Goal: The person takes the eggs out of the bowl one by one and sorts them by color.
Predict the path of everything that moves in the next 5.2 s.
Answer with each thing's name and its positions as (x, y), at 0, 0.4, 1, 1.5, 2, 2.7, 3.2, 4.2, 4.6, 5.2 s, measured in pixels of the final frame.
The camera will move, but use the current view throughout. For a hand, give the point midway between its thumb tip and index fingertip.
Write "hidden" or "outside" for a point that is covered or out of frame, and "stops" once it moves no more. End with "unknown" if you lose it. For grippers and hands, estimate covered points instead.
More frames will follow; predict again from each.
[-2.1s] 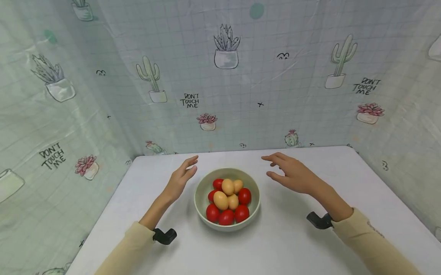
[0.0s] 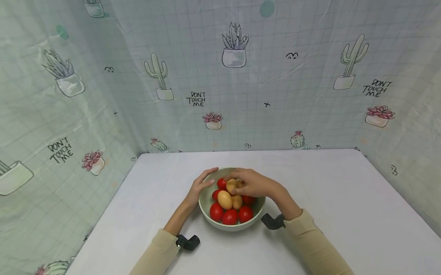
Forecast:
tan egg: (232, 186) (232, 187) (233, 187) (237, 184) (238, 182) (247, 178) (261, 170) (281, 168) (282, 170) (278, 173)
right hand: (226, 188) (229, 191) (230, 191) (232, 186) (232, 183) (242, 183) (257, 175) (277, 163) (277, 168) (275, 173)

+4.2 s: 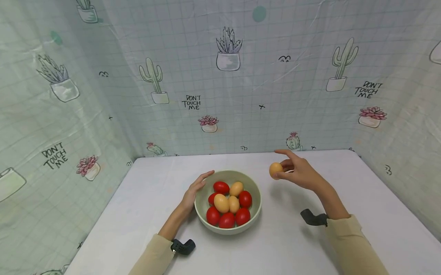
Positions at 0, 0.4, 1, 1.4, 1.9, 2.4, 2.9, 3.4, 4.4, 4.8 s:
tan egg: (276, 170) (277, 171) (274, 174) (271, 177) stops
right hand: (272, 165) (272, 170) (271, 175) (269, 179) (268, 179) (269, 178) (271, 179) (271, 179) (268, 170) (256, 174)

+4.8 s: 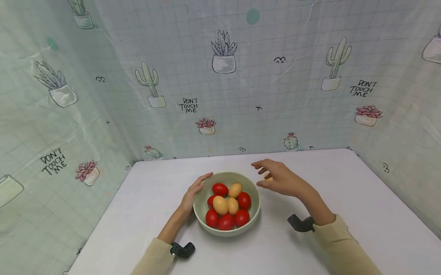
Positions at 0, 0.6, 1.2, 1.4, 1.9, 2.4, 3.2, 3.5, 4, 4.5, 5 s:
tan egg: (220, 205) (220, 205) (220, 205) (220, 205) (220, 204) (221, 202) (225, 186) (230, 182) (246, 174) (264, 170) (278, 168)
right hand: (254, 175) (223, 176) (212, 189) (212, 197) (214, 205) (216, 203) (220, 188) (225, 184) (242, 175) (259, 170) (274, 166)

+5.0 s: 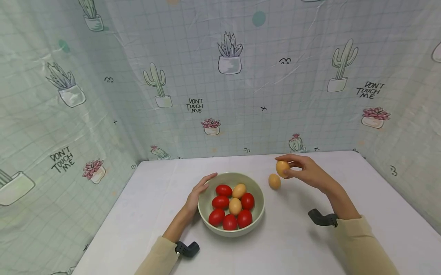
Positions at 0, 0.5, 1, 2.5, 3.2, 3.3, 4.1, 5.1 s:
tan egg: (283, 169) (291, 167) (294, 170) (291, 179) stops
right hand: (278, 167) (287, 167) (290, 170) (287, 179) (288, 179) (288, 179) (291, 174) (282, 163)

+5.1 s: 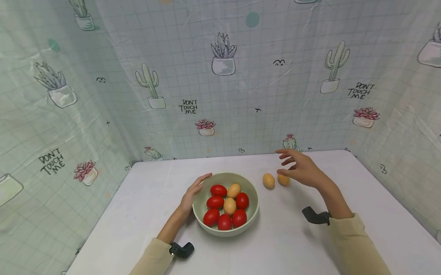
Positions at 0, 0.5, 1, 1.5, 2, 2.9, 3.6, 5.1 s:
tan egg: (234, 190) (234, 190) (234, 190) (234, 190) (232, 194) (230, 196) (233, 183) (286, 168)
right hand: (276, 163) (250, 171) (225, 183) (223, 189) (227, 195) (228, 197) (228, 186) (282, 169)

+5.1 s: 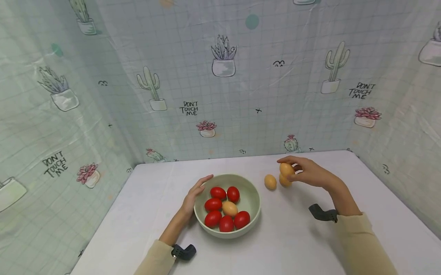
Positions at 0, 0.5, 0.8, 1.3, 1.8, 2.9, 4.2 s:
tan egg: (287, 170) (297, 168) (300, 169) (302, 172) (301, 174) stops
right hand: (282, 171) (291, 169) (295, 168) (298, 170) (297, 174) stops

